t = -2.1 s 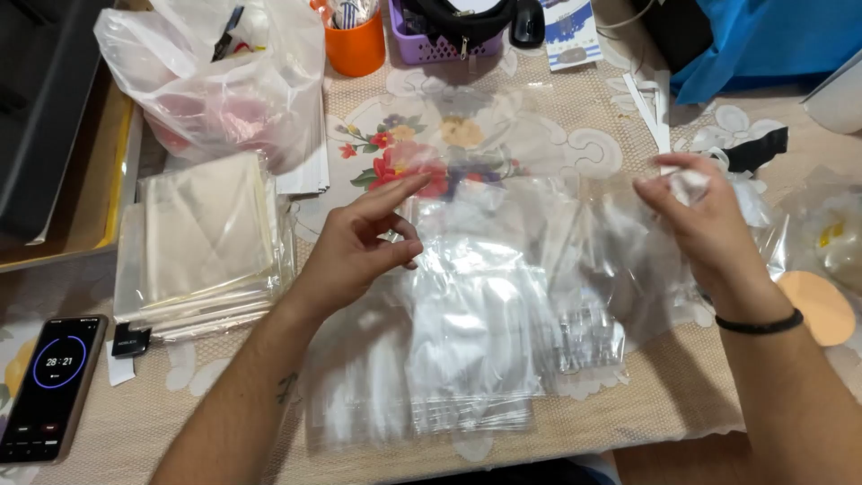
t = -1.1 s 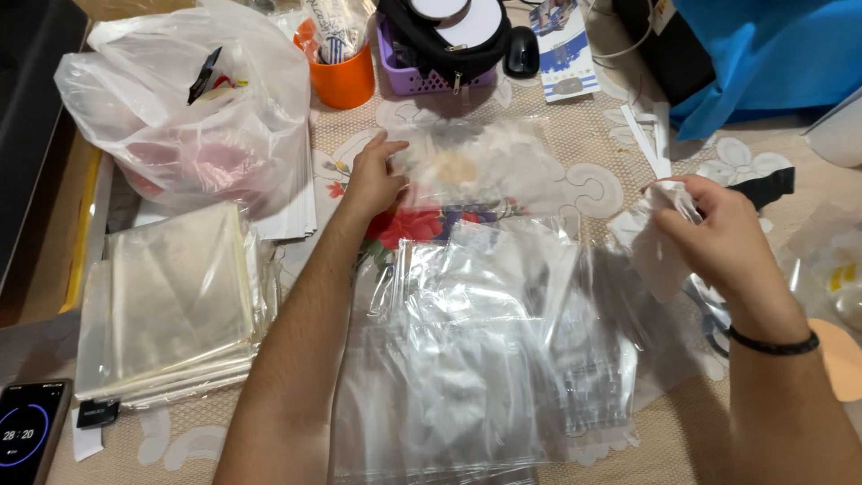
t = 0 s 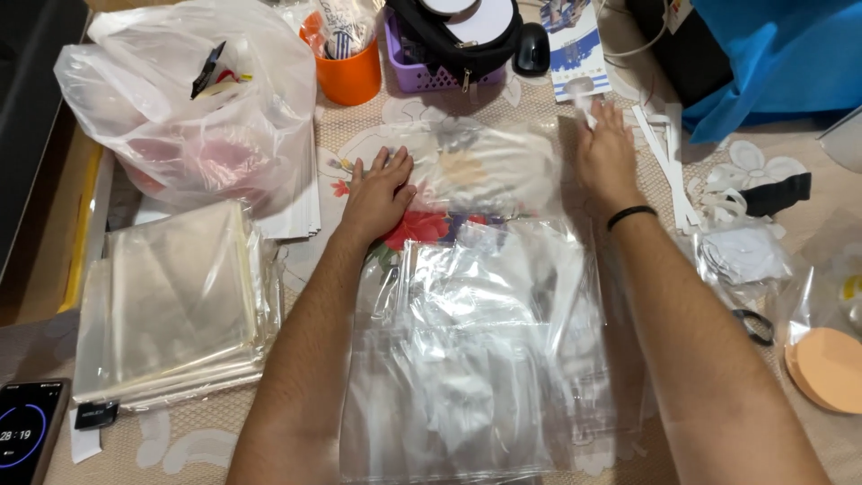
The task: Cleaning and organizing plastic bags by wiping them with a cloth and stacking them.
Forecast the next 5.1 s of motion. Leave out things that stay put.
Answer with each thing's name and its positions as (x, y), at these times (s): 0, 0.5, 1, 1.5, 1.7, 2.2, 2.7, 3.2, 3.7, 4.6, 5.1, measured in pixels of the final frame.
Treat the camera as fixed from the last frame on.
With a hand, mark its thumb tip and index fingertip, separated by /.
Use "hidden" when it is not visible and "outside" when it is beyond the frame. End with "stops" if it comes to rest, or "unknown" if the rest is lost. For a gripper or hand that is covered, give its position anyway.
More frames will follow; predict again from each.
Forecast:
white wiping cloth: (587, 106) (507, 129) (640, 216) (371, 411) (431, 386) (388, 453) (511, 379) (447, 351) (434, 443) (429, 435) (392, 453)
left hand: (414, 187)/(411, 158) (410, 189)/(409, 158) (404, 174)/(404, 149) (347, 476)/(346, 377) (357, 484)/(341, 374) (373, 439)/(383, 378) (406, 459)/(405, 388) (406, 461)/(406, 387) outside/(530, 456) (426, 307)/(413, 312) (464, 366)/(433, 332)
right hand: (575, 128)/(593, 103) (492, 157)/(481, 143) (660, 239)/(633, 244) outside/(327, 435) (406, 448)/(390, 394) outside/(380, 454) (493, 420)/(482, 370) (434, 398)/(418, 354) outside/(414, 437) (461, 467)/(417, 425) outside/(366, 454)

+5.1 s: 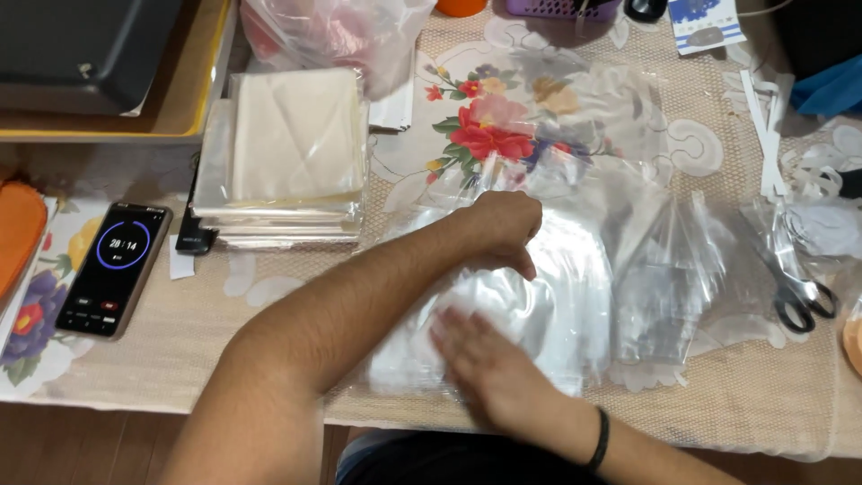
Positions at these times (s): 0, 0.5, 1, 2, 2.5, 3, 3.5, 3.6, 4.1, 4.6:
white wiping cloth: (455, 337) (486, 340) (496, 391) (694, 331) (687, 299) (791, 232) outside outside (838, 177) (784, 195)
clear plastic bag: hidden hidden hidden (532, 287) (542, 269) (624, 266) (683, 196) (688, 188) (672, 159) (653, 198)
left hand: (528, 283)/(509, 242) (526, 282)/(509, 246) (520, 282)/(504, 251) (503, 348)/(526, 278) (508, 350)/(528, 274) (674, 209)/(678, 203) (537, 198)/(537, 184) (516, 194)/(518, 176) (503, 193)/(481, 150) (490, 321)/(506, 286)
right hand: (450, 375)/(431, 332) (481, 386)/(465, 335) (505, 414)/(493, 364) (687, 292)/(693, 313) (651, 270)/(646, 263) (726, 202)/(729, 192) outside outside (832, 105)/(838, 110) (782, 144)/(788, 151)

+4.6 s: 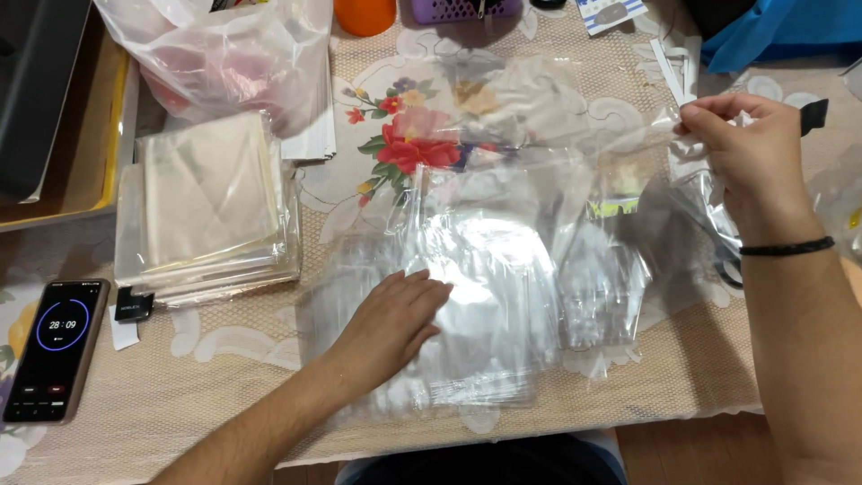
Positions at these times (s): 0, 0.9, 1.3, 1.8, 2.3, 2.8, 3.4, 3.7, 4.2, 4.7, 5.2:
white wiping cloth: (695, 156) (663, 204) (628, 126) (588, 184) (560, 194) (540, 219) (544, 238) (526, 235) (529, 222) (503, 250) (685, 201)
clear plastic bag: (572, 182) (529, 235) (506, 217) (486, 251) (474, 251) (480, 256) (484, 257) (497, 262) (502, 249) (521, 170) (523, 192)
left hand: (439, 329)/(450, 292) (421, 286)/(415, 255) (427, 240)/(452, 211) (482, 200)/(486, 214) (478, 194)/(484, 209) (501, 194)/(495, 219) (504, 182)/(491, 210) (520, 202)/(513, 216) (550, 167)/(528, 183) (591, 25)/(575, 51) (577, 0)/(503, 48)
right hand: (683, 108)/(690, 114) (644, 169)/(646, 173) (603, 131)/(669, 52) (642, 194)/(639, 144) (580, 178)/(592, 171) (588, 285)/(558, 266) (551, 231)/(545, 198) (526, 224)/(521, 193) (522, 210)/(517, 196) (508, 247)/(503, 235) (748, 181)/(719, 194)

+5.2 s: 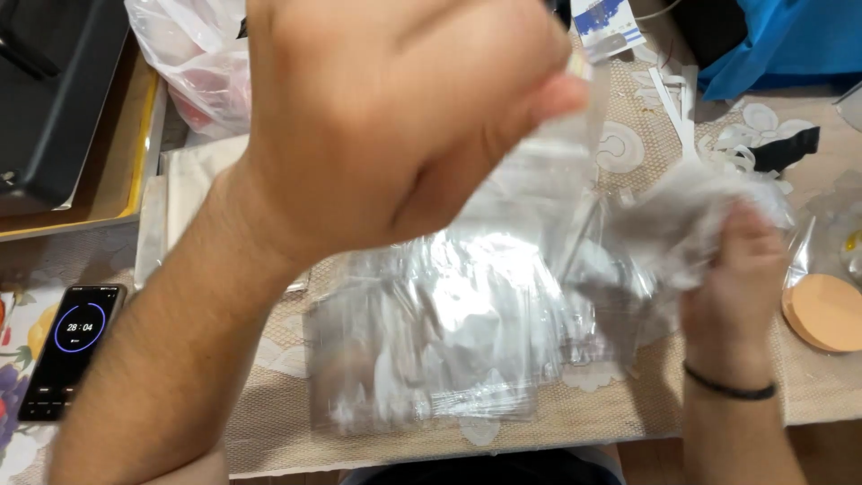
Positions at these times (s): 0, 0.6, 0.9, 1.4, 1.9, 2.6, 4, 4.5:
white wiping cloth: (680, 222) (566, 131) (420, 433) (619, 196) (566, 43) (587, 157) (638, 85) (615, 314)
clear plastic bag: (519, 209) (471, 165) (465, 209) (447, 204) (431, 114) (507, 106) (498, 116) (505, 118)
left hand: (557, 56)/(500, 87) (437, 33)/(449, 35) (486, 113)/(506, 121) (374, 120)/(366, 139) (350, 137)/(464, 125) (427, 124)/(438, 99) (421, 106)/(423, 103) (487, 335)/(499, 270)
right hand: (739, 204)/(712, 216) (609, 179)/(609, 123) outside/(438, 483) (547, 209)/(581, 85) outside/(505, 9) (575, 108)/(578, 120) (662, 89)/(648, 73) (630, 281)/(604, 278)

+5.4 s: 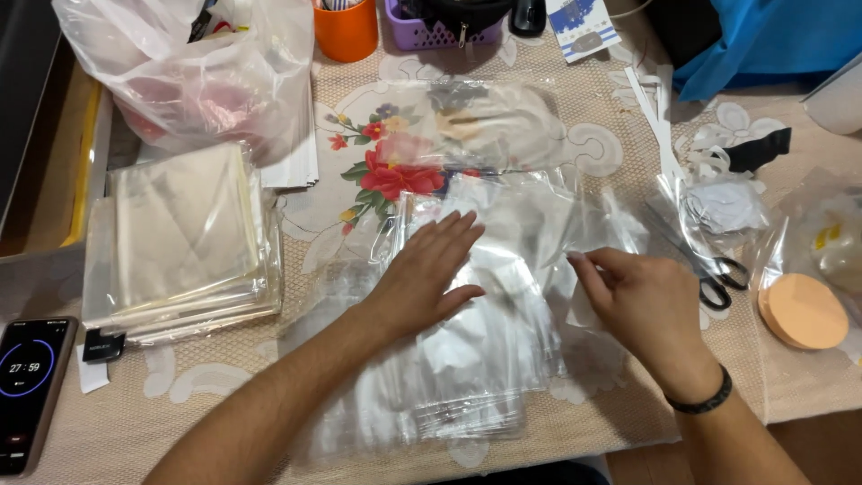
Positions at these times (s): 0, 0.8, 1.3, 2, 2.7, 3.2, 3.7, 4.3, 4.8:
white wiping cloth: (587, 303) (612, 378) (434, 315) (558, 279) (582, 284) (633, 190) (613, 89) (654, 197) (482, 360)
clear plastic bag: (478, 296) (478, 296) (478, 296) (478, 296) (544, 327) (502, 111) (487, 128) stops
left hand: (485, 291)/(482, 226) (384, 390)/(400, 383) (385, 403)/(406, 384) (385, 392)/(409, 376) (623, 230)/(552, 247) outside/(374, 22) (392, 78)/(404, 89) (460, 290)/(439, 252) (530, 453)/(523, 361)
right hand: (578, 261)/(583, 266) (592, 354)/(641, 375) (449, 362)/(397, 324) (540, 315)/(536, 278) (587, 264)/(663, 165) (616, 189)/(615, 170) (614, 59)/(610, 49) (669, 177)/(677, 173) (464, 363)/(428, 338)

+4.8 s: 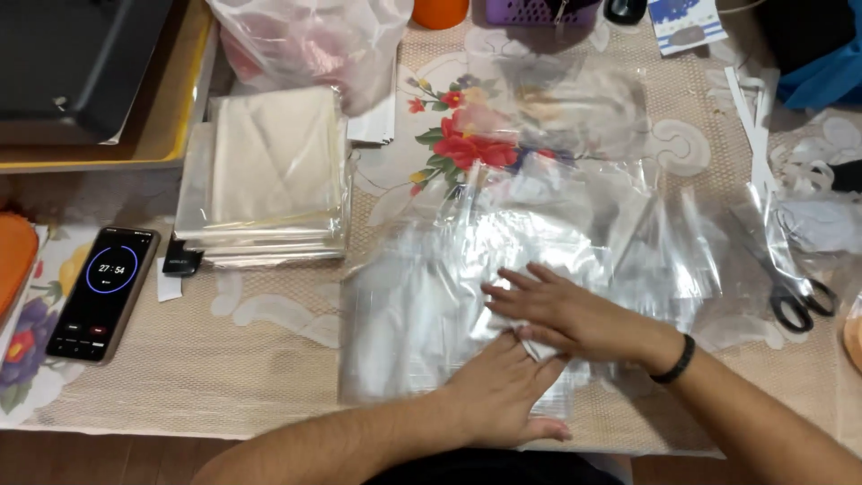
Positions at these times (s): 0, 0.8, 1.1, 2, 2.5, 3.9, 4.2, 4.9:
white wiping cloth: (536, 337) (505, 329) (447, 350) (627, 367) (715, 344) (812, 262) (645, 359) (712, 132)
clear plastic bag: (519, 280) (519, 280) (519, 280) (521, 287) (552, 289) (606, 230) (522, 285) (574, 101)
left hand: (572, 436)/(573, 348) (486, 287)/(550, 276) (502, 301)/(547, 273) (431, 355)/(441, 341) (433, 339)/(449, 329) (434, 251)/(437, 252) (410, 322)/(419, 312) (482, 80)/(485, 70)
right hand: (517, 336)/(482, 307) (495, 345)/(497, 302) (443, 400)/(428, 349) (595, 366)/(588, 343) (658, 337)/(665, 327) (736, 302)/(729, 303) (615, 357)/(609, 347) (685, 99)/(690, 67)

